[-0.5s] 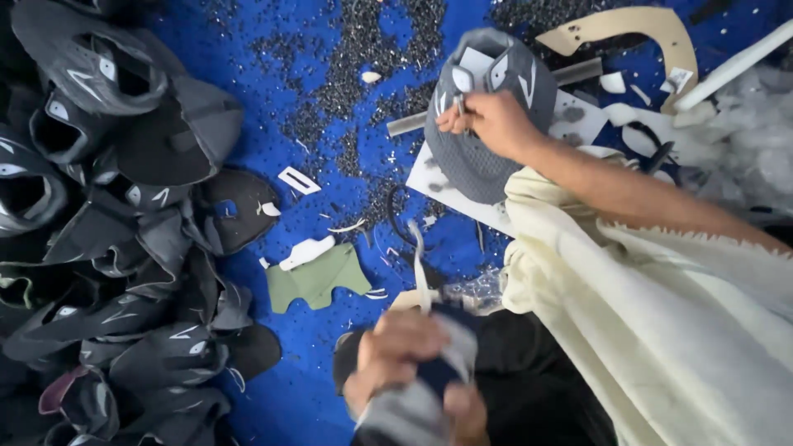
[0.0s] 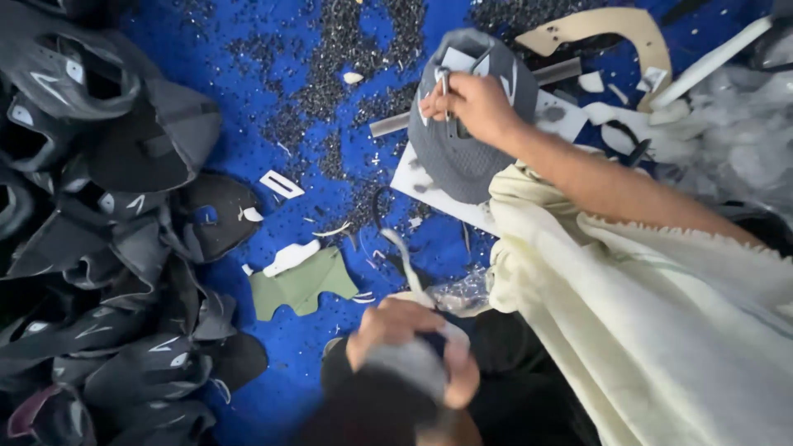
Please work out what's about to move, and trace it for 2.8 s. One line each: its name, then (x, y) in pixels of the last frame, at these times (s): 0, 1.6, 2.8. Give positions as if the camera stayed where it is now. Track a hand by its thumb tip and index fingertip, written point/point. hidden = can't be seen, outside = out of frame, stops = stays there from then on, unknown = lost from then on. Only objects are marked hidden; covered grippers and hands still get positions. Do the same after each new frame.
gray knit shoe upper: (467, 130) (467, 130) (210, 6)
thin metal hole punch: (444, 89) (439, 65) outside
hammer with wrapped handle: (394, 384) (340, 270) (471, 280)
left hand: (462, 299)/(424, 301) (433, 261)/(398, 260) (285, 118)/(262, 119)
right hand: (440, 98)/(434, 100) (434, 53)/(431, 58) outside

